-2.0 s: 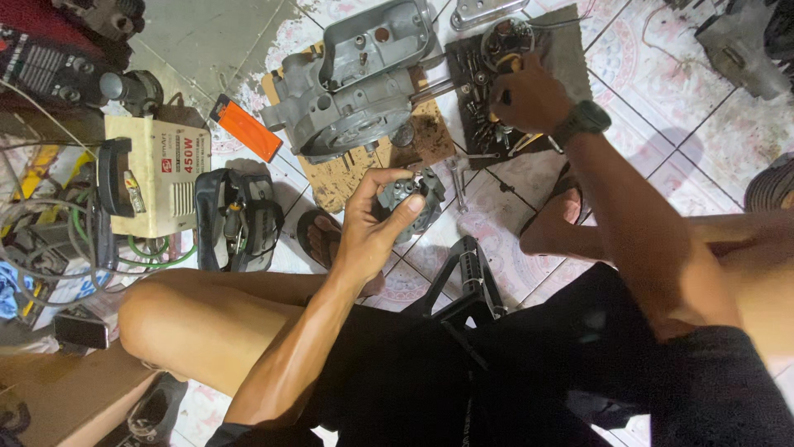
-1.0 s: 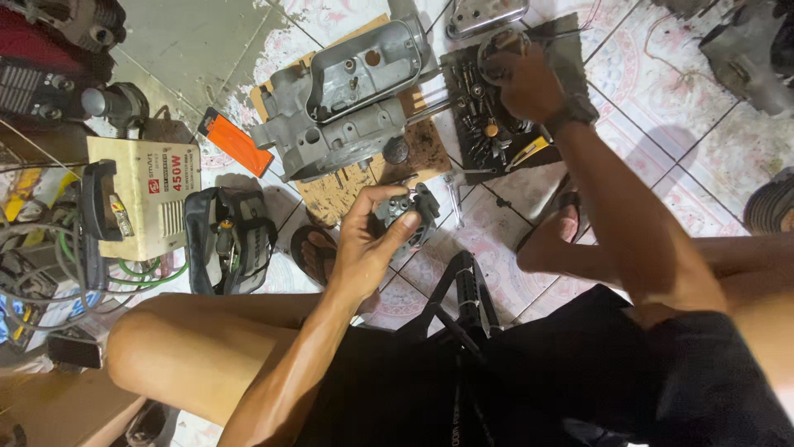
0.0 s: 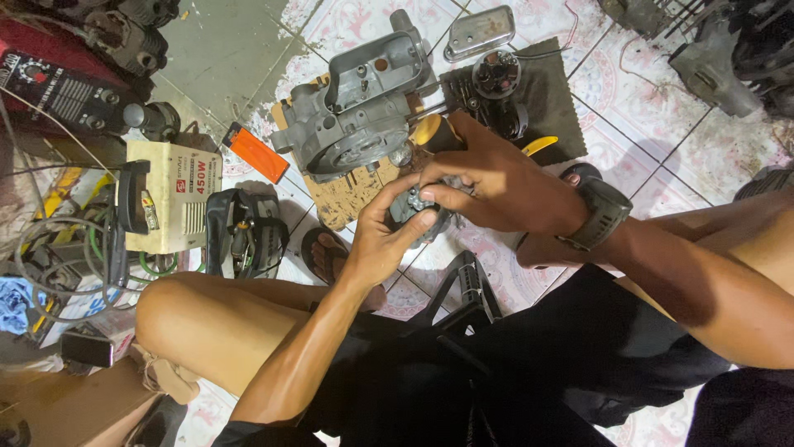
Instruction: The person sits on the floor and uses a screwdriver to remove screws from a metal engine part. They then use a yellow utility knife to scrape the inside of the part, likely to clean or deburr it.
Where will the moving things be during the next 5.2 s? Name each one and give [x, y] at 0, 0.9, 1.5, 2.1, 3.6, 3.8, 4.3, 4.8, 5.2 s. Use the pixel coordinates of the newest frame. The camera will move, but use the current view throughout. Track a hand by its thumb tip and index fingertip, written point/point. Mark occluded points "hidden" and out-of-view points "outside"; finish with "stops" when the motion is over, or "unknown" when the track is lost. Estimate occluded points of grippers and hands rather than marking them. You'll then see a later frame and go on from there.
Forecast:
grey metal carburetor body: [419, 209] [398, 200] [393, 208] [398, 209] [367, 205] [373, 202] [373, 212] [361, 205] [346, 201]
orange and black screwdriver: [433, 135] [442, 125] [422, 140] [422, 146] [443, 175] [442, 189] [429, 191] stops
left hand: [432, 216]/[423, 178] [422, 202]/[402, 178] [421, 213]/[403, 187] [426, 218]/[407, 197] [396, 211]/[365, 188] [400, 217]/[372, 194] [406, 224]/[379, 194] [382, 219]/[360, 189] [375, 216]/[355, 188]
right hand: [420, 196]/[415, 186] [430, 189]/[421, 172] [418, 206]/[394, 171] [426, 210]/[404, 182] [440, 193]/[434, 175] [441, 205]/[434, 188] [426, 145]/[421, 148] [378, 230]/[359, 183] [365, 209]/[353, 173]

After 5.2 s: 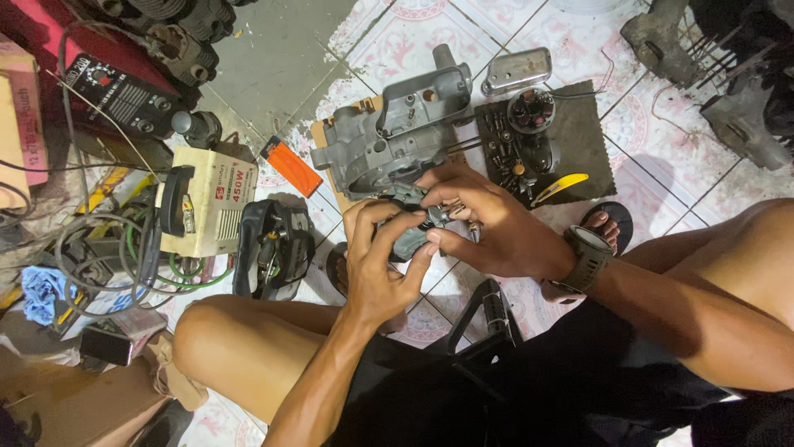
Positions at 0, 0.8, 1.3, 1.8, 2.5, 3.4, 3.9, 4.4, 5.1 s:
grey metal carburetor body: [412, 226] [420, 229] [418, 233] [420, 232] [419, 235] [430, 237] [442, 237] [454, 224] [487, 186]
left hand: [435, 241]/[421, 214] [440, 241]/[428, 209] [440, 243]/[424, 216] [441, 243]/[417, 211] [440, 249]/[414, 214] [450, 253]/[425, 212] [460, 244]/[453, 222] [470, 231]/[465, 205] [499, 195]/[497, 173]
right hand: [432, 235]/[423, 201] [440, 226]/[425, 192] [440, 229]/[422, 199] [436, 225]/[416, 202] [437, 225]/[425, 206] [462, 195]/[451, 182] [534, 120]/[522, 133] [548, 161]/[555, 157] [532, 156]/[536, 156]

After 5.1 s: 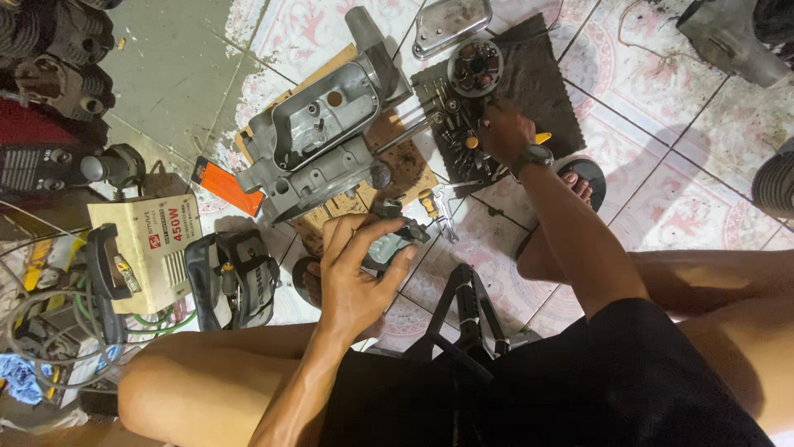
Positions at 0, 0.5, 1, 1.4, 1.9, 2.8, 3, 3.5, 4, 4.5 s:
grey metal carburetor body: [392, 240] [389, 264] [375, 306] [356, 341] [352, 330] [351, 321] [352, 320] [347, 326] [377, 301] [402, 262]
left hand: [411, 246]/[400, 223] [413, 268]/[398, 242] [399, 317]/[368, 290] [388, 344]/[349, 329] [382, 347]/[353, 344] [375, 341]/[375, 333] [378, 338]/[375, 331] [375, 330]/[343, 323] [401, 310]/[374, 298] [425, 277]/[401, 262]
right hand: [482, 126]/[488, 124] [495, 120]/[499, 116] [414, 331]/[398, 271] [401, 365]/[377, 345] [413, 365]/[382, 350] [419, 330]/[391, 316] [435, 297]/[410, 294] [479, 213]/[442, 179] [507, 170]/[505, 152] [505, 149]/[519, 140]

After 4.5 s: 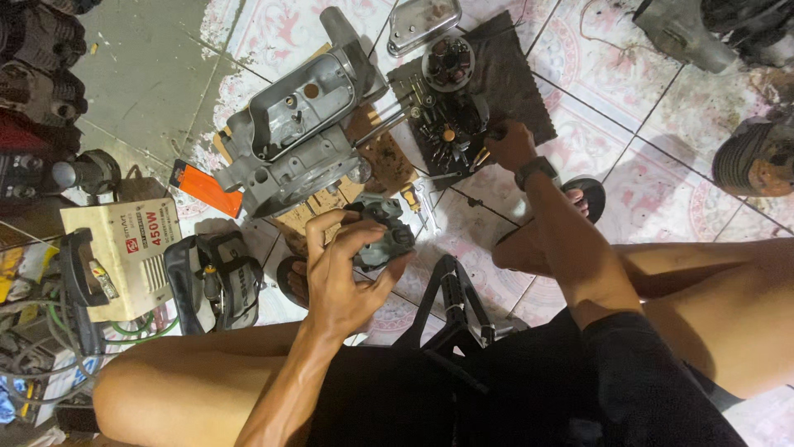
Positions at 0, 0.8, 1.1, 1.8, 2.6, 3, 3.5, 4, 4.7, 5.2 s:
grey metal carburetor body: [381, 235] [394, 222] [396, 223] [387, 267] [345, 296] [334, 291] [338, 287] [335, 289] stops
yellow utility knife: [481, 155] [498, 155] [532, 123] [524, 190] stops
left hand: [404, 250]/[379, 233] [415, 239]/[392, 222] [421, 241]/[393, 221] [409, 288]/[397, 277] [378, 315]/[311, 249] [364, 305]/[292, 257] [364, 306]/[296, 258] [363, 310]/[292, 253] [366, 310]/[293, 250] [367, 307]/[292, 244]
right hand: [481, 141]/[494, 133] [507, 140]/[513, 131] [528, 117]/[535, 109] [424, 225]/[403, 203] [369, 273]/[331, 252] [374, 260]/[346, 235] [383, 278]/[374, 269] [380, 273]/[372, 260] [383, 289]/[370, 262] [396, 299]/[378, 267]

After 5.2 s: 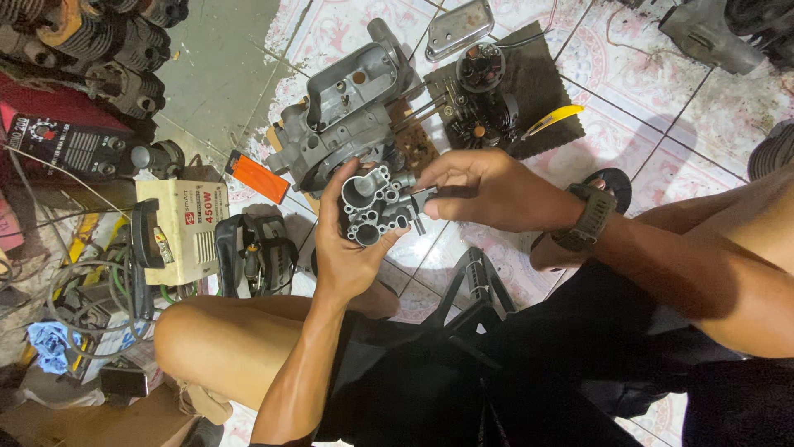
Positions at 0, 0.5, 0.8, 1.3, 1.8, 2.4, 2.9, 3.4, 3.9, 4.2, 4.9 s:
grey metal carburetor body: [377, 206] [360, 191] [378, 184] [387, 185] [400, 198] [390, 220] [391, 221] [362, 198] [380, 214] [402, 216] [385, 209]
left hand: [406, 225]/[347, 161] [393, 207]/[341, 157] [408, 202]/[358, 155] [418, 203]/[368, 153] [436, 223]/[383, 161] [356, 194]/[420, 204] [354, 196]/[420, 205] [331, 188]/[388, 194] [383, 206]/[376, 188] [423, 233]/[394, 191] [401, 224]/[371, 187]
right hand: [433, 212]/[418, 187] [471, 147]/[469, 124] [525, 122]/[540, 127] [512, 148]/[514, 148] [461, 116]/[447, 91] [424, 215]/[393, 181] [417, 222]/[386, 184] [418, 193]/[412, 164] [405, 204]/[390, 170] [427, 237]/[404, 189] [467, 118]/[461, 103]

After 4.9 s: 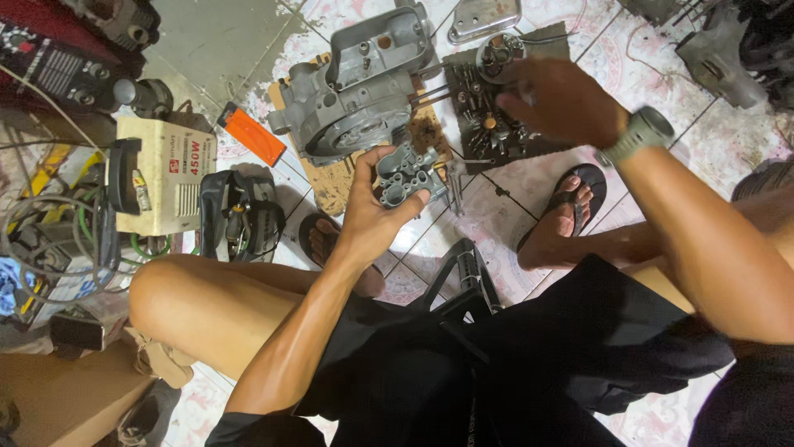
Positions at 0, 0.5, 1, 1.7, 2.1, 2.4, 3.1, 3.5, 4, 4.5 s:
grey metal carburetor body: [408, 176] [410, 176] [417, 167] [397, 189] [362, 210] [360, 230] [356, 184] [296, 191] [291, 248] [341, 225]
yellow utility knife: [566, 123] [564, 125] [566, 115] [472, 13] [413, 48] [460, 22] outside hidden [534, 216] [574, 200]
left hand: [423, 194]/[396, 152] [426, 196]/[397, 149] [438, 187]/[412, 142] [425, 212]/[389, 157] [385, 227]/[341, 164] [382, 251]/[342, 187] [392, 220]/[329, 98] [352, 231]/[271, 97] [336, 282]/[261, 175] [378, 260]/[324, 155]
right hand: [500, 99]/[495, 82] [545, 132]/[563, 125] [545, 119]/[554, 117] [471, 36]/outside [425, 62]/[403, 8] [424, 89]/[428, 57] [508, 62]/outside outside [390, 204]/[363, 142] [433, 193]/[423, 147]

